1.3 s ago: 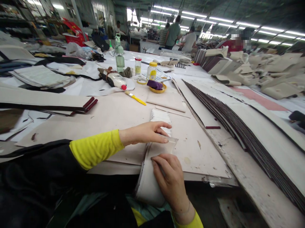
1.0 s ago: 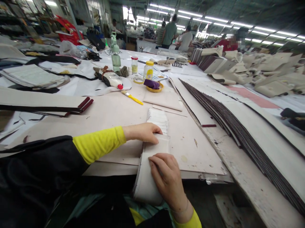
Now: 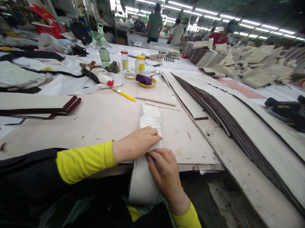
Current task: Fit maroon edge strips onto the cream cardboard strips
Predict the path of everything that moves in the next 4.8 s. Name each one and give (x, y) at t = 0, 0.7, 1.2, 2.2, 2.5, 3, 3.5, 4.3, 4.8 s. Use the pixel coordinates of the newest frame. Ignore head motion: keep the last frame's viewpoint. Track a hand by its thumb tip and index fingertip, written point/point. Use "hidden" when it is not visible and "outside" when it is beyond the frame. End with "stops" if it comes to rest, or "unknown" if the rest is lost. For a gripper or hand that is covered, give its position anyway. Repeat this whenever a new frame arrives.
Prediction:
left hand: (153, 145)/(159, 143) (154, 144)/(158, 142) (143, 143)/(146, 138) (133, 143)/(139, 140) (137, 129)/(140, 128) (142, 130)/(140, 130) (155, 130)/(155, 125) (152, 137)/(159, 133) (154, 139)/(157, 140)
right hand: (151, 159)/(147, 155) (160, 147)/(163, 132) (152, 145)/(150, 134) (144, 150)/(142, 140) (145, 149)/(143, 139) (146, 149)/(143, 139) (148, 149)/(145, 139) (150, 151)/(146, 144) (155, 150)/(151, 144)

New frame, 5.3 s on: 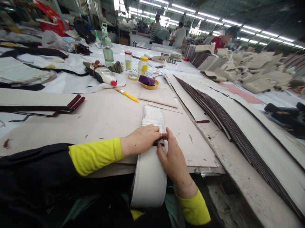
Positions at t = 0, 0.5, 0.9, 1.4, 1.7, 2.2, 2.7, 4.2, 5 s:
left hand: (158, 140)/(160, 140) (146, 139)/(150, 135) (147, 139)/(146, 139) (133, 139)/(143, 138) (138, 127)/(140, 127) (145, 126)/(141, 127) (145, 125)/(140, 127) (156, 134)/(162, 133) (156, 138)/(159, 137)
right hand: (161, 145)/(167, 128) (154, 143)/(154, 133) (151, 141)/(148, 137) (147, 143)/(144, 136) (148, 144)/(145, 137) (149, 144)/(146, 136) (149, 143)/(145, 136) (154, 149)/(149, 142) (161, 139)/(164, 123)

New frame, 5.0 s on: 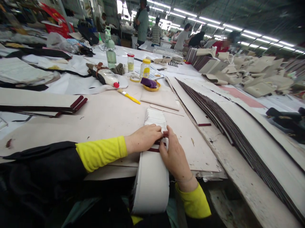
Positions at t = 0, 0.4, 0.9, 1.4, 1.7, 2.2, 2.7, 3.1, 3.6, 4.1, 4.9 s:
left hand: (158, 141)/(161, 140) (149, 138)/(151, 133) (150, 138)/(149, 138) (144, 139)/(145, 137) (140, 140)/(146, 136) (146, 129)/(142, 130) (145, 125)/(144, 125) (147, 126)/(144, 127) (154, 124)/(152, 122) (152, 132)/(158, 132) (156, 134)/(162, 135)
right hand: (163, 142)/(167, 126) (162, 142)/(158, 130) (155, 140)/(151, 137) (148, 140)/(145, 136) (146, 142)/(145, 138) (147, 142)/(145, 135) (149, 142)/(146, 135) (149, 142)/(146, 134) (149, 143)/(146, 135) (151, 146)/(147, 139) (158, 147)/(154, 140)

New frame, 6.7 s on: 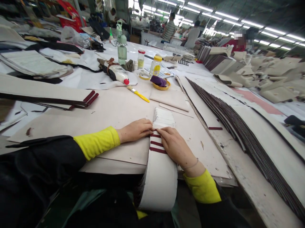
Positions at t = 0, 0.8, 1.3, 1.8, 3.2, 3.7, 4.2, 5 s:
bunch of cream strips with maroon ends: (160, 175) (161, 173) (159, 172) (160, 172) (166, 165) (96, 136) (36, 110) (36, 110)
stack of cream cardboard strips: (164, 115) (164, 115) (164, 115) (164, 115) (164, 115) (164, 115) (164, 115) (154, 170)
left hand: (153, 133)/(153, 133) (157, 154)/(158, 132) (157, 154)/(161, 142) (157, 155)/(161, 144) (165, 169)/(163, 150) unknown
right hand: (162, 137)/(154, 131) (175, 117)/(165, 124) (179, 124)/(170, 130) (184, 123)/(171, 129) (168, 146)/(168, 143) (163, 156)/(161, 151) (166, 147)/(165, 145) (165, 160)/(164, 162)

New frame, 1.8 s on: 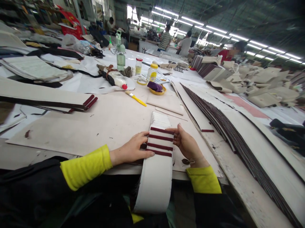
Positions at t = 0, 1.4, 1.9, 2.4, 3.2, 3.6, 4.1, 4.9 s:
bunch of cream strips with maroon ends: (156, 174) (162, 167) (91, 139) (37, 112) stops
stack of cream cardboard strips: (161, 120) (161, 120) (161, 120) (161, 120) (151, 171) (150, 173) (152, 175) (150, 177)
left hand: (153, 155)/(157, 145) (160, 168)/(159, 150) outside/(6, 45) (6, 60)/(5, 54) (169, 139)/(168, 140) (169, 138)/(162, 140) (157, 146)/(161, 141) (165, 147)/(165, 146)
right hand: (178, 125)/(167, 131) (164, 146)/(164, 144) (159, 156)/(157, 152) (162, 147)/(161, 146) (160, 160)/(160, 162) (160, 159)/(160, 161) (164, 158)/(161, 154) (163, 158)/(160, 153)

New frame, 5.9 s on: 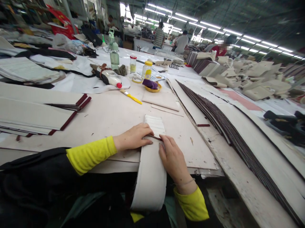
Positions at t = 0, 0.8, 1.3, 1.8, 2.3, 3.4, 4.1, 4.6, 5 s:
left hand: (153, 143)/(154, 138) (145, 142)/(149, 139) (140, 138)/(144, 137) (150, 131)/(146, 131) (158, 136)/(163, 131) (162, 138)/(163, 139) (159, 139)/(160, 139) (157, 141)/(159, 137) (152, 140)/(154, 135)
right hand: (162, 146)/(158, 135) (152, 143)/(148, 139) (151, 146)/(149, 138) (154, 148)/(150, 138) (155, 149)/(150, 142) (164, 143)/(170, 130) (163, 141)/(166, 128) (162, 142)/(161, 131) (156, 139)/(153, 134)

